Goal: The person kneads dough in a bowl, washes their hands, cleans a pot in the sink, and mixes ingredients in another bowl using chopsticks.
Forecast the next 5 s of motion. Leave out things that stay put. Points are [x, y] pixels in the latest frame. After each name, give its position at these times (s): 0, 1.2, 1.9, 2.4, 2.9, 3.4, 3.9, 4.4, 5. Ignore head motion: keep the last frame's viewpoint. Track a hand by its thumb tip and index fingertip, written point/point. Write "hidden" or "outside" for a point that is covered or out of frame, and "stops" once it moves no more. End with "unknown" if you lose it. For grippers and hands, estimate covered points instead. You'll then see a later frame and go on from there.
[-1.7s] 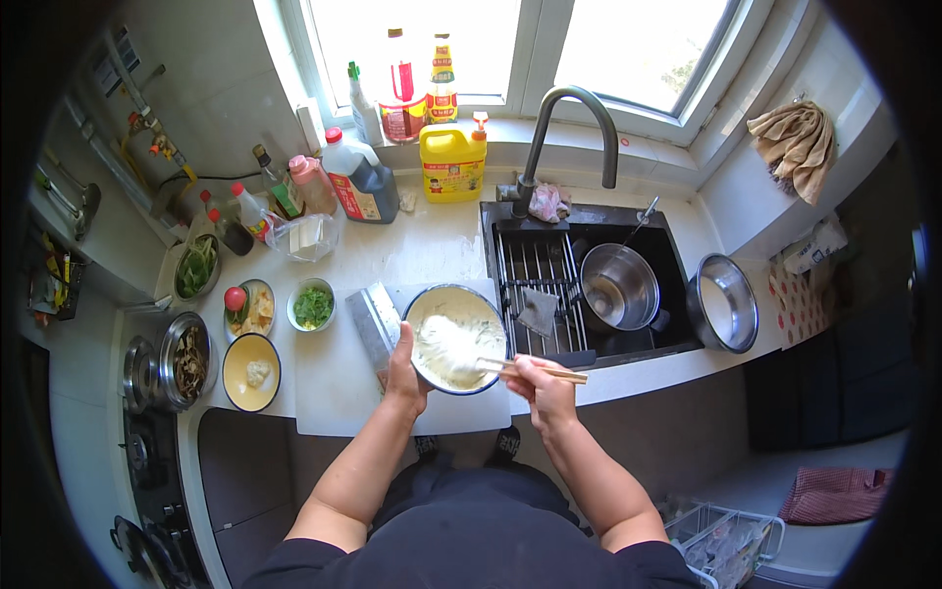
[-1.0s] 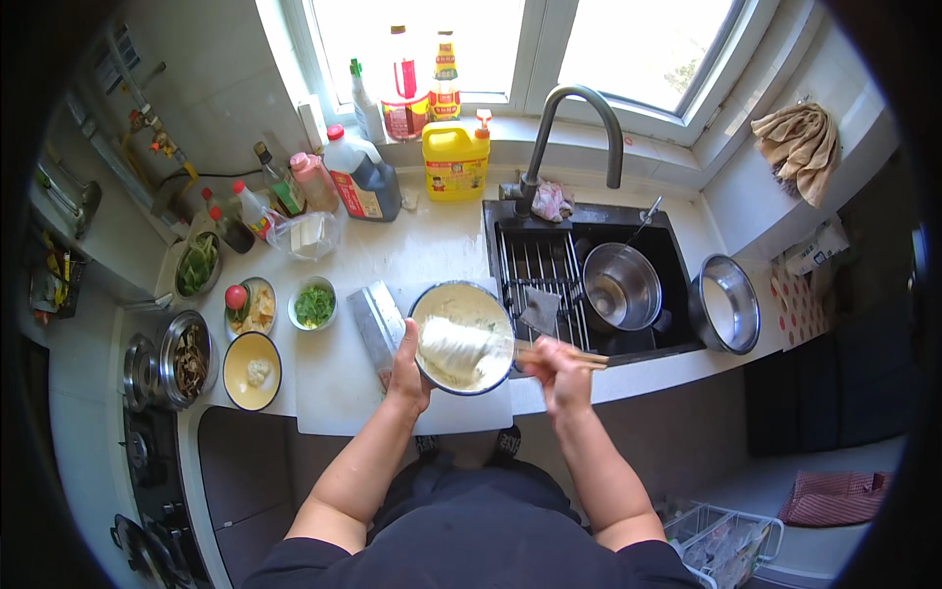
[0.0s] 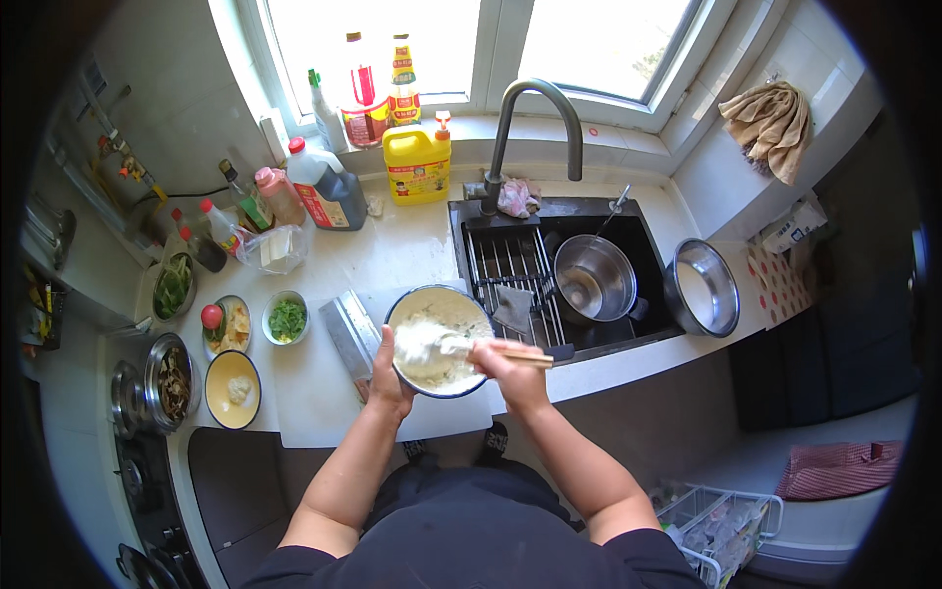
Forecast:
blue-rimmed enamel bowl of dough: [439, 342] [431, 346] [447, 358] [449, 363] [444, 357] [440, 349] [445, 339] [452, 332] [461, 336]
pair of wooden chopsticks: [497, 353] [483, 379] [491, 349] [492, 346] [483, 361] [523, 349] [536, 353] [529, 359] [548, 347]
left hand: [378, 327]/[414, 322] [371, 332]/[413, 328] [383, 331]/[424, 331] [389, 334]/[429, 336] [379, 333]/[426, 333] [382, 329]/[418, 329] [392, 323]/[426, 324] [393, 315]/[431, 311] [405, 314]/[445, 309]
right hand: [488, 339]/[484, 340] [470, 378]/[467, 372] [477, 350]/[474, 343] [476, 349]/[474, 340] [468, 356]/[464, 352] [516, 345]/[511, 342] [525, 351]/[518, 349] [518, 345]/[512, 344] [538, 343]/[532, 340]

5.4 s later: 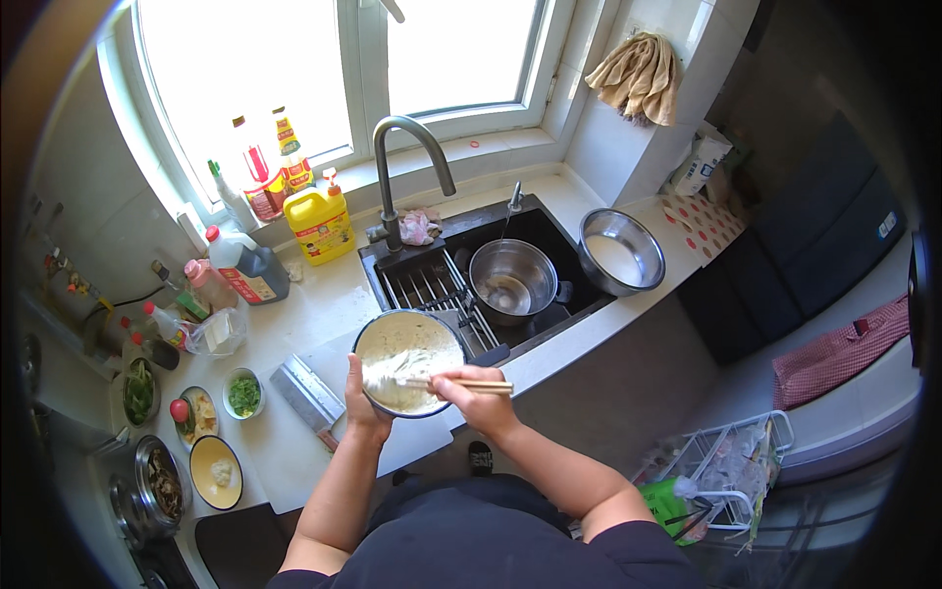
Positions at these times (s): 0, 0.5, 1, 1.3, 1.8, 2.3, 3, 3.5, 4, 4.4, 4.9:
blue-rimmed enamel bowl of dough: [409, 364] [398, 372] [389, 371] [400, 374] [398, 385] [400, 383] [396, 389] [407, 388] [388, 370] stops
pair of wooden chopsticks: [456, 386] [470, 361] [435, 392] [438, 367] [434, 356] [433, 371] [449, 340] [432, 355] [444, 385] [460, 381] [463, 375]
left hand: [347, 354]/[387, 345] [342, 366]/[383, 356] [327, 371]/[366, 358] [336, 371]/[376, 361] [335, 375]/[374, 367] [340, 376]/[377, 367] [333, 383]/[372, 371] [344, 380]/[383, 369] [334, 379]/[370, 360] [337, 370]/[367, 358] [341, 370]/[367, 364]
right hand: [446, 374]/[440, 371] [452, 365]/[448, 360] [422, 386]/[418, 380] [424, 367]/[422, 363] [424, 360]/[422, 355] [420, 374]/[417, 369] [438, 341]/[433, 337] [417, 359]/[414, 355] [429, 378]/[425, 374] [453, 368]/[448, 367] [460, 363]/[453, 364]

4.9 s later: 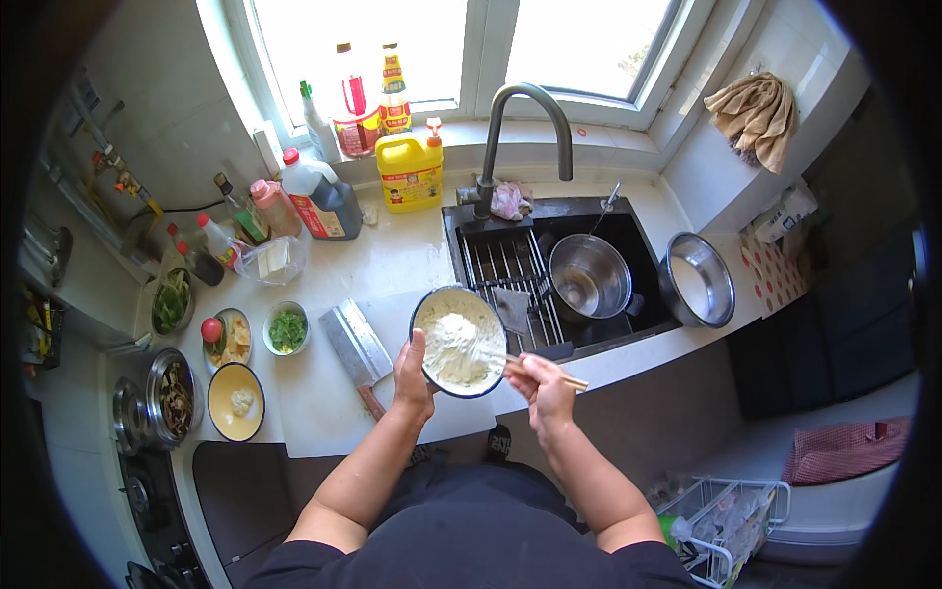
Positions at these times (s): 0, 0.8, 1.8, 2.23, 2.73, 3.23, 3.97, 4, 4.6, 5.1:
blue-rimmed enamel bowl of dough: [459, 342] [458, 345] [452, 342] [466, 369] [463, 365] [454, 360] [433, 325] [435, 325] [444, 335] [452, 352]
pair of wooden chopsticks: [533, 368] [541, 356] [543, 359] [539, 318] [516, 332] [542, 314] [521, 343] [519, 336] [501, 361] [498, 379]
left hand: [409, 332]/[435, 331] [409, 330]/[439, 323] [396, 336]/[428, 326] [409, 338]/[447, 339] [399, 344]/[440, 338] [388, 343]/[432, 331] [377, 336]/[406, 314] [379, 336]/[409, 315] [387, 335]/[422, 321] [394, 340]/[434, 333]
right hand: [534, 355]/[525, 353] [543, 343]/[535, 342] [536, 350]/[529, 348] [527, 314]/[523, 312] [499, 337]/[493, 330] [529, 311]/[525, 305] [509, 331]/[506, 331] [507, 327]/[503, 327] [490, 354]/[485, 349] [486, 370]/[481, 365]

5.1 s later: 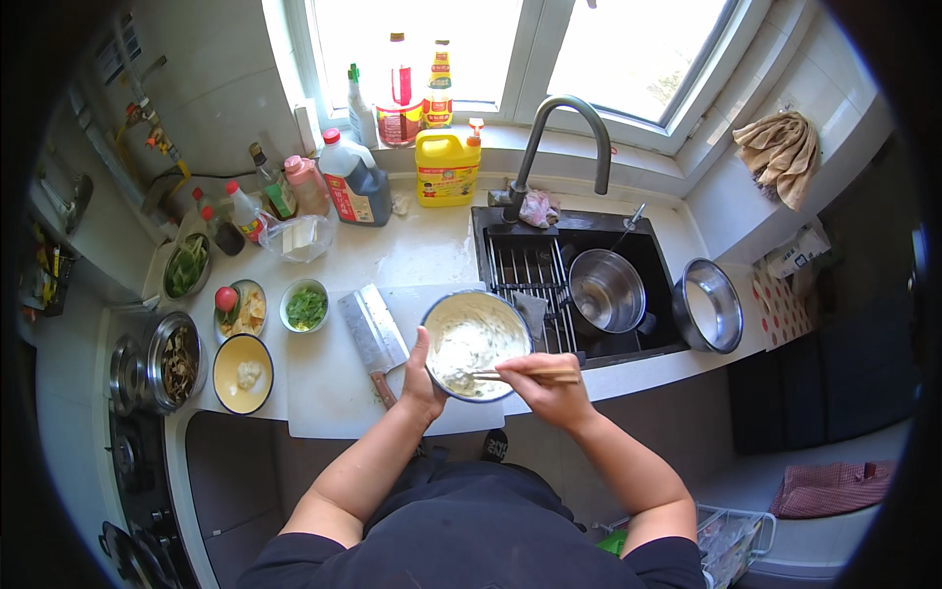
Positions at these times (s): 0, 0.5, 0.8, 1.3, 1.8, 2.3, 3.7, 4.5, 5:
blue-rimmed enamel bowl of dough: [475, 346] [489, 363] [469, 349] [481, 351] [472, 338] [467, 341] [462, 342] [467, 343] [471, 346]
pair of wooden chopsticks: [523, 375] [533, 358] [524, 388] [548, 360] [540, 364] [540, 362] [533, 375] [542, 365] [533, 367]
right hand: [512, 366]/[507, 360] [519, 356]/[515, 352] [521, 377]/[515, 372] [550, 351]/[546, 342] [543, 353]/[530, 352] [545, 347]/[535, 351] [541, 357]/[530, 357] [536, 359]/[526, 359] [539, 348]/[531, 349]

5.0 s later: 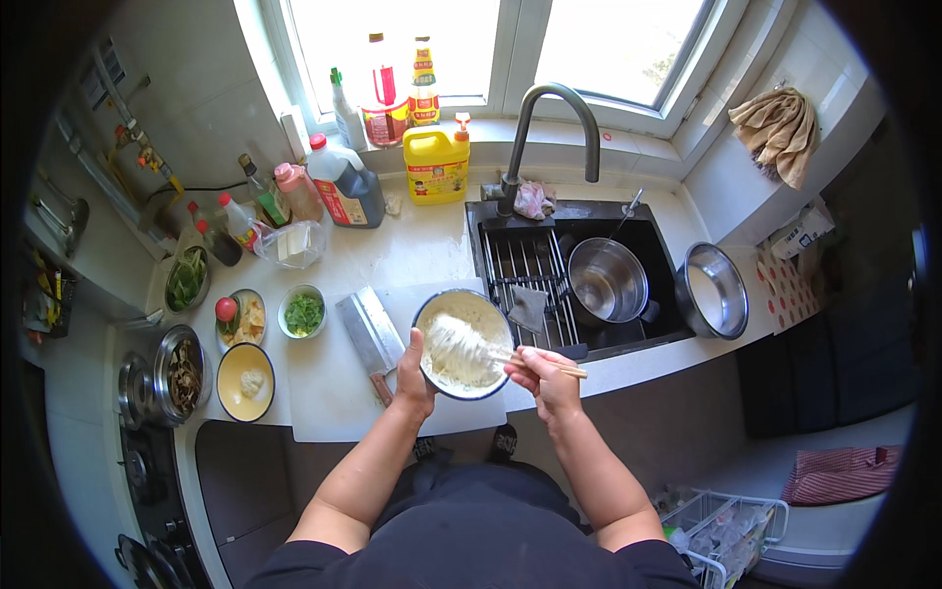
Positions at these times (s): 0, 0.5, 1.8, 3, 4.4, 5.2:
blue-rimmed enamel bowl of dough: [465, 345] [467, 342] [469, 338] [445, 315] [437, 316] [437, 316]
pair of wooden chopsticks: [530, 362] [514, 345] [541, 362] [511, 316] stops
left hand: [411, 331]/[441, 329] [405, 329]/[442, 323] [416, 327]/[442, 328] [400, 337]/[418, 336] [575, 325]/[571, 328] [582, 323]/[580, 322]
right hand: [535, 344]/[526, 345] [498, 345]/[494, 340] [536, 351]/[529, 349] [506, 355]/[512, 346] [611, 327]/[604, 333] [612, 320]/[609, 325]

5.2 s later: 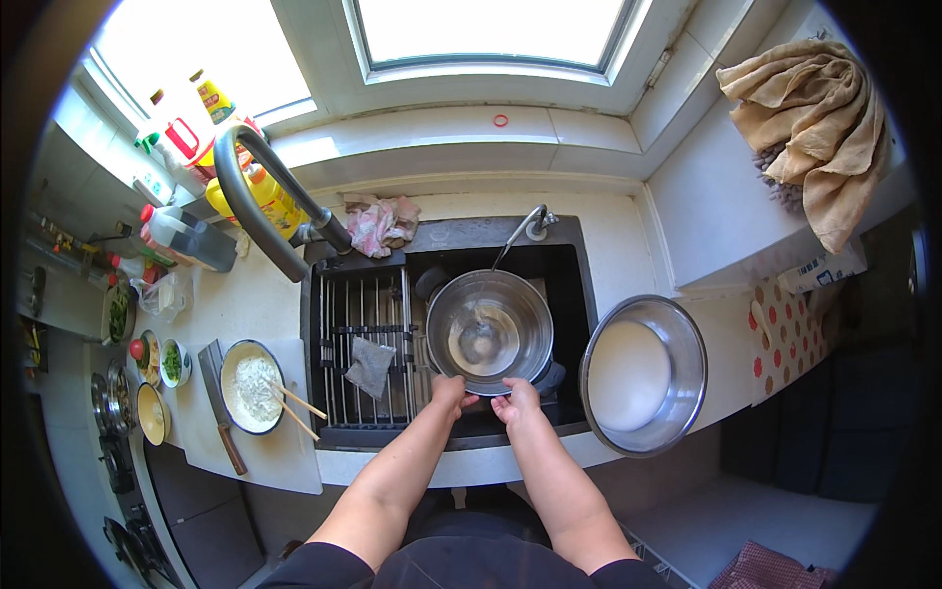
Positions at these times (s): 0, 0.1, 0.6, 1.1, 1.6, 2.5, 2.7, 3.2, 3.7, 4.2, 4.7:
blue-rimmed enamel bowl of dough: [252, 387] [252, 387] [252, 387] [252, 387] [261, 383] [269, 400] [274, 384] [259, 380] stops
pair of wooden chopsticks: [297, 409] [297, 409] [297, 409] [297, 409] [297, 409] [302, 437] [323, 416] [306, 402] stops
left hand: [462, 377]/[465, 373] [462, 379]/[465, 377] [466, 383]/[452, 380] [387, 417]/[386, 410] [264, 412]/[273, 405] [251, 401]/[266, 390] [248, 392]/[271, 381] [267, 418]/[291, 412] [478, 268]/[481, 257] [484, 215]/[509, 235] [453, 251]/[468, 254]
right hand: [503, 377]/[504, 380] [503, 378]/[504, 380] [504, 383]/[507, 386] [433, 402]/[433, 391] [310, 411]/[336, 382] [315, 419]/[318, 416] [324, 403]/[331, 398] [480, 393]/[491, 385] [551, 261]/[553, 254] [549, 221]/[560, 208] [548, 227]/[571, 214]

